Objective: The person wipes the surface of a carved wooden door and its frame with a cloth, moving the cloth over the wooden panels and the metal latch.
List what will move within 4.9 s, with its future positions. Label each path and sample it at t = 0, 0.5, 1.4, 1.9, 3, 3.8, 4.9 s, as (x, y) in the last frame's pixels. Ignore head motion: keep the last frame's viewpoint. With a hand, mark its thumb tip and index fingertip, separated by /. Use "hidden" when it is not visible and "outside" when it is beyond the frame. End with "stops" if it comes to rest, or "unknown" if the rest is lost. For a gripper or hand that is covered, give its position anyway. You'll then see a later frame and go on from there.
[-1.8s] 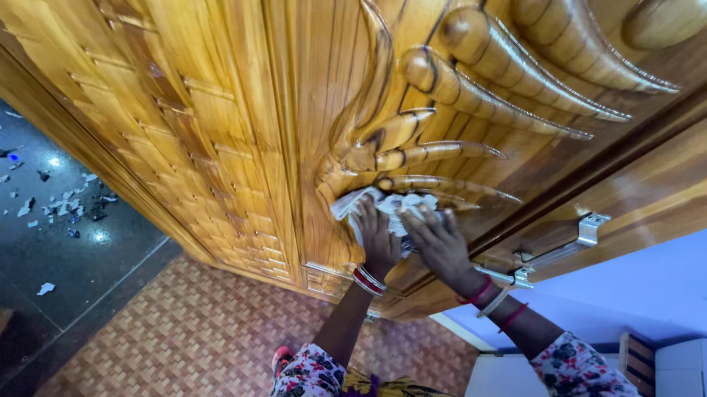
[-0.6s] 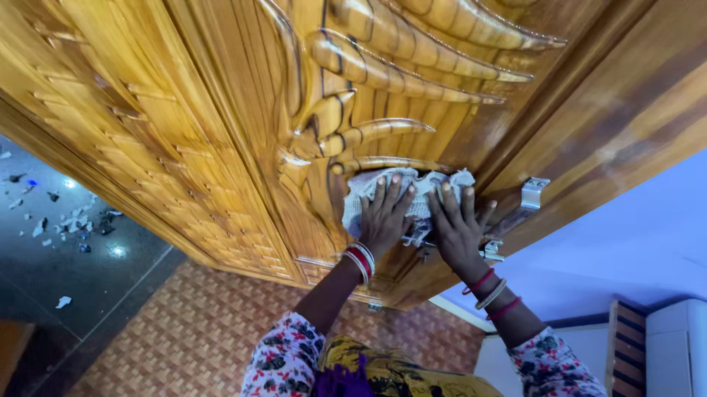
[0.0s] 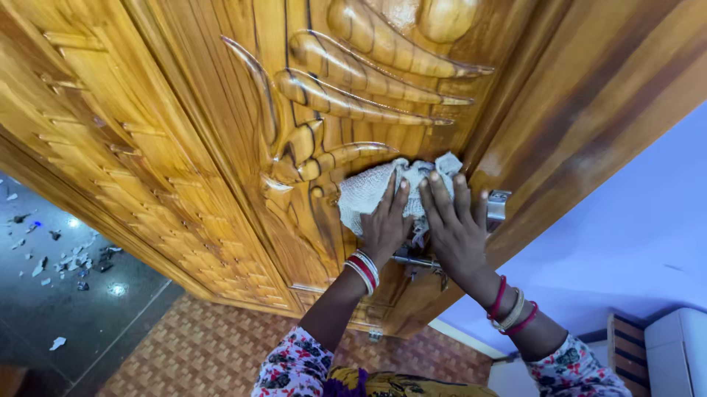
off-white woven cleaning cloth: (395, 196) (416, 111) (505, 8) outside (533, 82) (503, 163) (453, 224)
left hand: (415, 217)/(407, 178) (443, 139)/(428, 84) (544, 44)/outside outside (562, 113)/(593, 45) (521, 199)/(532, 152) (459, 254)/(464, 233)
right hand: (436, 211)/(424, 181) (443, 135)/(453, 91) (545, 34)/outside outside (558, 117)/(583, 80) (544, 167)/(564, 138) (482, 222)/(478, 205)

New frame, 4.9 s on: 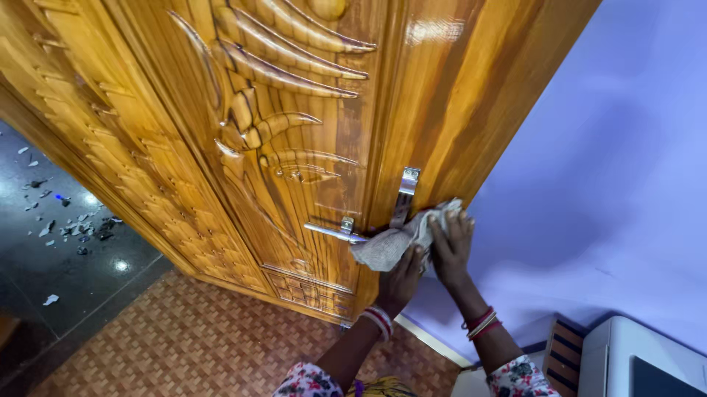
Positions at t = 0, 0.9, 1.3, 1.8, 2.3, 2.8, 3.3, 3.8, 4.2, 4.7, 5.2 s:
off-white woven cleaning cloth: (409, 236) (458, 144) (429, 220) (397, 204) (335, 209) (315, 204) (303, 214) (372, 251) (365, 251) (429, 235) (463, 179)
left hand: (415, 265)/(420, 245) (466, 193)/(463, 167) (433, 246)/(434, 229) (383, 230)/(392, 201) (322, 221)/(334, 202) (328, 236)/(326, 198) (327, 237)/(326, 206) (377, 271)/(392, 254) (364, 267)/(366, 242) (442, 256)/(442, 225) (483, 228)/(463, 168)
right hand: (434, 236)/(429, 220) (488, 142)/(477, 120) (449, 224)/(443, 208) (415, 217)/(421, 193) (352, 237)/(354, 217) (328, 229)/(338, 210) (330, 233)/(334, 212) (403, 265)/(402, 244) (388, 268)/(387, 245) (460, 239)/(464, 214) (490, 202)/(509, 160)

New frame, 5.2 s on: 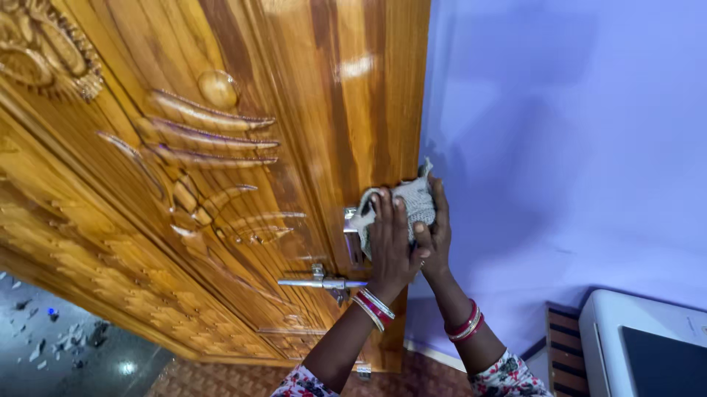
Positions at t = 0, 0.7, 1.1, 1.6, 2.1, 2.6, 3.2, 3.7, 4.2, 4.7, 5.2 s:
off-white woven cleaning cloth: (400, 212) (402, 175) (397, 123) (390, 146) (387, 118) (382, 263) (376, 258) (277, 237) (241, 227) (229, 217) (227, 261)
left hand: (428, 252)/(398, 202) (435, 203)/(391, 148) (428, 161)/(379, 95) (418, 176)/(371, 119) (418, 157)/(364, 90) (416, 280)/(372, 254) (409, 282)/(372, 249) (299, 261)/(269, 233) (243, 238)/(217, 228) (234, 223)/(202, 222) (236, 258)/(212, 257)
right hand: (424, 228)/(437, 186) (420, 183)/(428, 134) (417, 136)/(426, 70) (410, 148)/(419, 93) (409, 125)/(415, 65) (394, 266)/(400, 238) (387, 266)/(397, 235) (291, 256)/(290, 222) (240, 225)/(215, 211) (216, 220)/(204, 215) (218, 270)/(199, 260)

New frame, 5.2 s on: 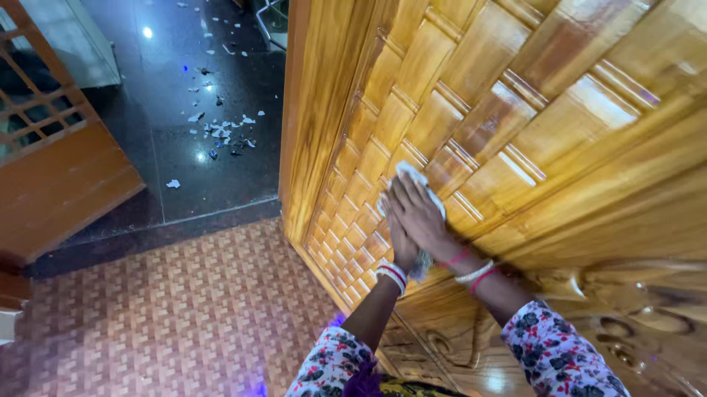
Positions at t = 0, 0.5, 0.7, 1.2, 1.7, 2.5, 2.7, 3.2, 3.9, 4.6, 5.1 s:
off-white woven cleaning cloth: (411, 210) (388, 183) (393, 173) (392, 208) (448, 140) (423, 160) (390, 207) (423, 163) (504, 154) (493, 186) (553, 111)
left hand: (419, 214)/(398, 191) (381, 187)/(364, 164) (385, 178)/(369, 156) (382, 211)/(372, 189) (432, 148)/(424, 116) (418, 167)/(405, 137) (385, 217)/(377, 191) (417, 167)/(418, 140) (490, 185)/(492, 140) (481, 204)/(479, 164) (542, 133)/(549, 78)
right hand: (398, 211)/(391, 186) (381, 195)/(380, 167) (384, 190)/(378, 163) (386, 219)/(385, 193) (450, 152)/(456, 116) (428, 176)/(428, 145) (393, 226)/(388, 199) (421, 179)/(424, 149) (514, 182)/(516, 137) (501, 197)/(506, 156) (581, 102)/(598, 71)

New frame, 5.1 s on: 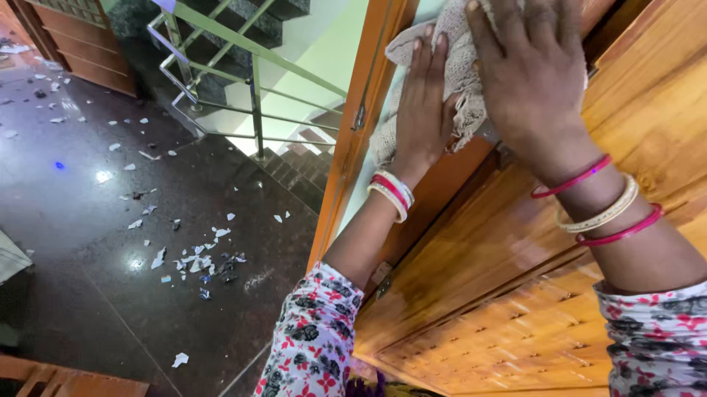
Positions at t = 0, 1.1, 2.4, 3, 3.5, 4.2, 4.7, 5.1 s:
off-white woven cleaning cloth: (458, 72) (368, 280) (333, 257) (359, 267) (362, 252) (331, 330) (360, 313) (357, 333)
left hand: (457, 94)/(440, 41) (381, 295)/(361, 273) (321, 269)/(312, 245) (367, 280)/(353, 251) (373, 270)/(352, 238) (342, 331)/(323, 314) (382, 332)/(357, 311) (371, 342)/(353, 323)
right hand: (482, 56)/(483, 19) (375, 289)/(357, 263) (333, 261)/(321, 237) (376, 279)/(363, 247) (383, 263)/(364, 234) (340, 340)/(327, 320) (372, 323)/(352, 298) (363, 341)/(349, 318)

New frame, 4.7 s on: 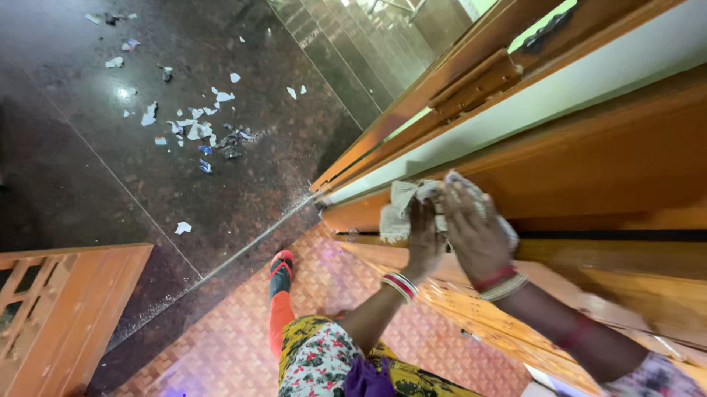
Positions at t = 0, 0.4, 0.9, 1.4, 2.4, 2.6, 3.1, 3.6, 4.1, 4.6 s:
off-white woven cleaning cloth: (437, 210) (417, 225) (551, 135) (607, 126) (432, 262) (429, 274) (337, 343) outside outside hidden
left hand: (445, 234)/(428, 205) (423, 237)/(410, 212) (536, 176)/(529, 130) (548, 168)/(578, 111) (444, 287)/(441, 258) (443, 298)/(439, 268) (347, 364)/(324, 318) outside unknown
right hand: (457, 228)/(446, 195) (426, 237)/(420, 210) (594, 173)/(608, 124) (671, 166)/(688, 110) (457, 293)/(454, 267) (456, 305)/(449, 276) (372, 340)/(357, 319) outside/(202, 378) outside unknown

